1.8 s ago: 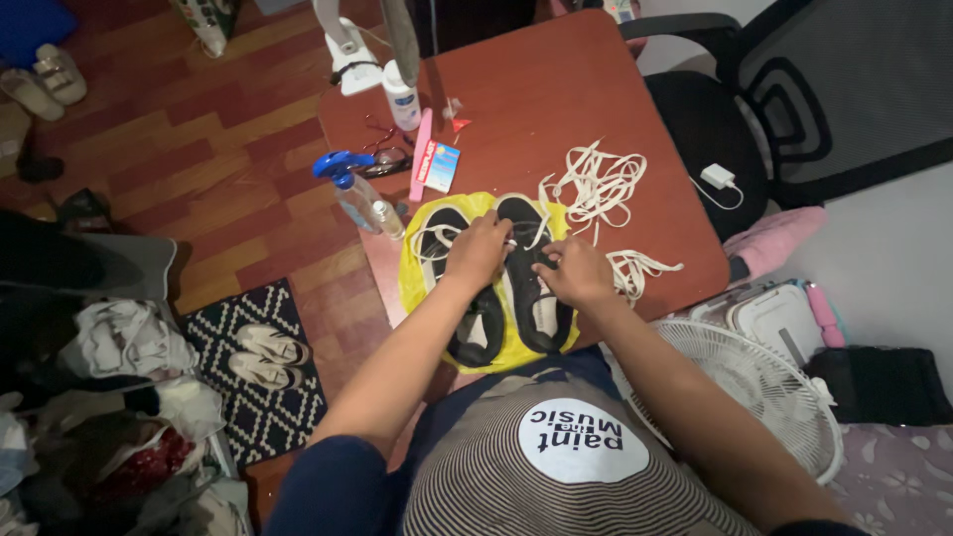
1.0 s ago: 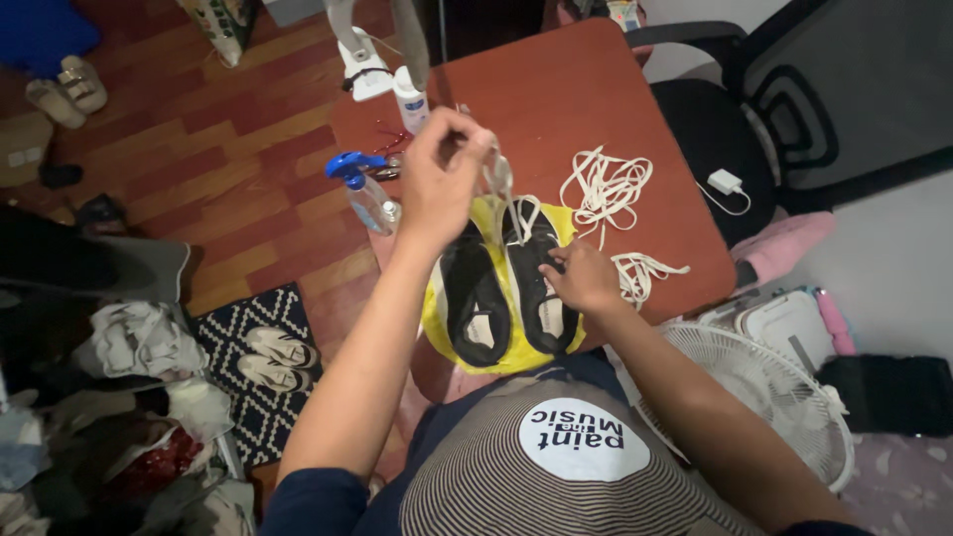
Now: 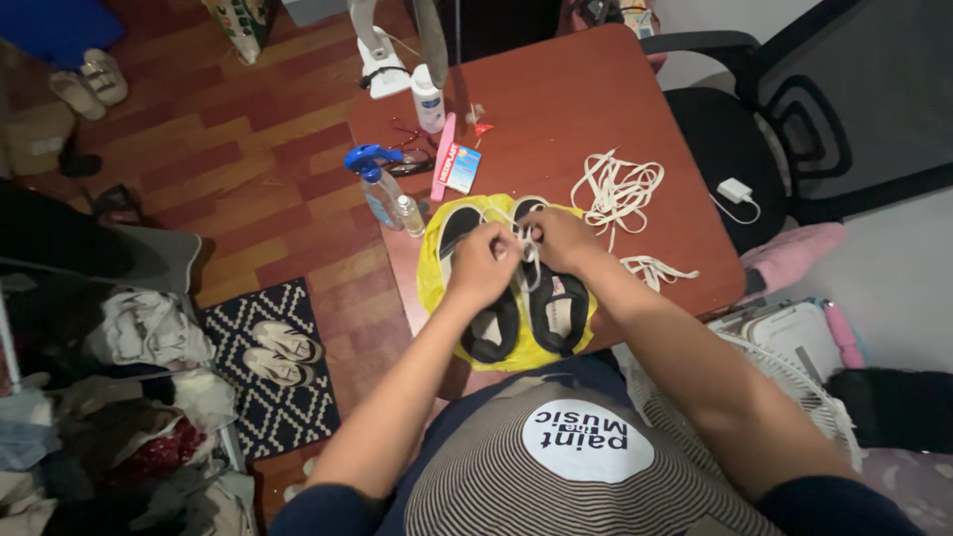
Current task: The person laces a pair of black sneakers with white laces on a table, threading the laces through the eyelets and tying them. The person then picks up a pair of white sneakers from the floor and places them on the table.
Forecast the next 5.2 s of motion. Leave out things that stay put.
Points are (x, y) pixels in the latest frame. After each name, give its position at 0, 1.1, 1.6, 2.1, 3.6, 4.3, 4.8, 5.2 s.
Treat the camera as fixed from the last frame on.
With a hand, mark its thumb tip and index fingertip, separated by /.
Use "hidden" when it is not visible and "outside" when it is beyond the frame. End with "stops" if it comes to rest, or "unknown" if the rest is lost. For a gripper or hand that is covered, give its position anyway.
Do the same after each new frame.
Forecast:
white shoelace: (527, 246) (520, 220) (562, 131) (541, 227) (622, 265) (611, 258) stops
black sneaker: (479, 298) (479, 298) (479, 298) (479, 298) (479, 298) (426, 291) (423, 315) (370, 344)
black sneaker: (552, 287) (552, 287) (560, 277) (557, 284) (535, 259) (511, 254) (525, 239) (498, 250)
left hand: (515, 246)/(507, 247) (492, 247)/(489, 239) (540, 257)/(535, 233) (512, 224)/(509, 230) (532, 290)/(537, 283) (456, 341)/(454, 320) (446, 310)/(435, 290) (399, 349)/(381, 331)
right hand: (534, 242)/(526, 229) (526, 207)/(526, 208) (582, 129)/(589, 122) (555, 255)/(565, 257) (604, 272)/(619, 252) (507, 336)/(516, 316) (541, 269)/(541, 264) (531, 303)/(530, 297)

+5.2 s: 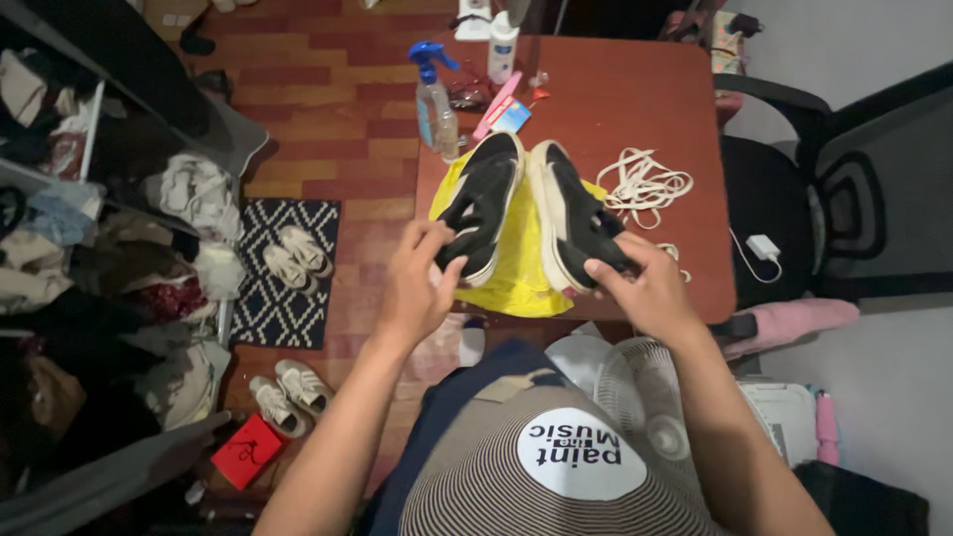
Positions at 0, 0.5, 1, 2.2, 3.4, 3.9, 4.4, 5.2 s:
black sneaker: (479, 205) (237, 264) (239, 280) (225, 297) (263, 261) stops
black sneaker: (572, 216) (401, 232) (335, 259) (261, 262) (283, 230) stops
white sneaker with beige toe: (277, 406) (277, 406) (277, 406) (277, 406) (229, 340) (213, 339) (190, 313) (221, 152)
white sneaker with beige toe: (304, 387) (304, 387) (304, 387) (304, 387) (304, 387) (258, 306) (246, 271) (271, 75)
left hand: (460, 260)/(452, 236) (306, 313)/(288, 299) (293, 304)/(281, 294) (276, 320)/(267, 318) (281, 345)/(279, 339) (275, 340)/(275, 342) (281, 304)/(238, 304) (329, 207)/(299, 200)
right hand: (590, 267)/(590, 265) (416, 269)/(421, 259) (333, 277)/(340, 268) (292, 284)/(283, 284) (289, 306)/(282, 297) (329, 316)/(323, 309) (297, 291)/(289, 278) (381, 150)/(370, 127)

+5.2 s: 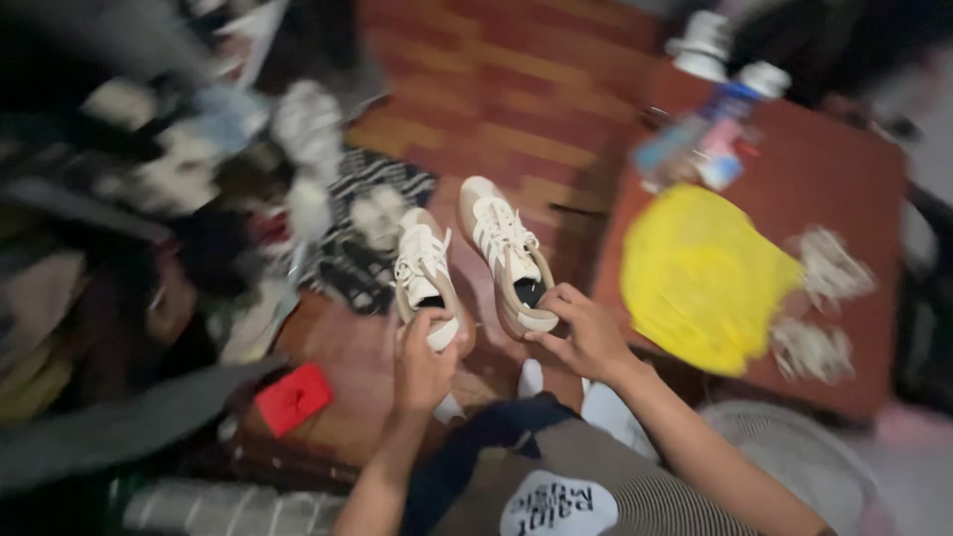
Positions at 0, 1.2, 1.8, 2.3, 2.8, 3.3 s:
white sneaker with beige toe: (424, 275) (712, 293) (737, 321) (754, 349) (750, 348) (742, 348)
white sneaker with beige toe: (505, 253) (779, 345) (786, 382) (782, 410) (796, 408) (796, 408)
left hand: (462, 336)/(447, 316) (670, 377)/(686, 373) (679, 367)/(685, 351) (691, 356)/(698, 349) (720, 355)/(737, 335) (720, 348)/(724, 335)
right hand: (533, 340)/(542, 314) (708, 414)/(727, 407) (715, 412)/(740, 413) (724, 408)/(733, 424) (722, 381)/(747, 383) (715, 381)/(734, 386)

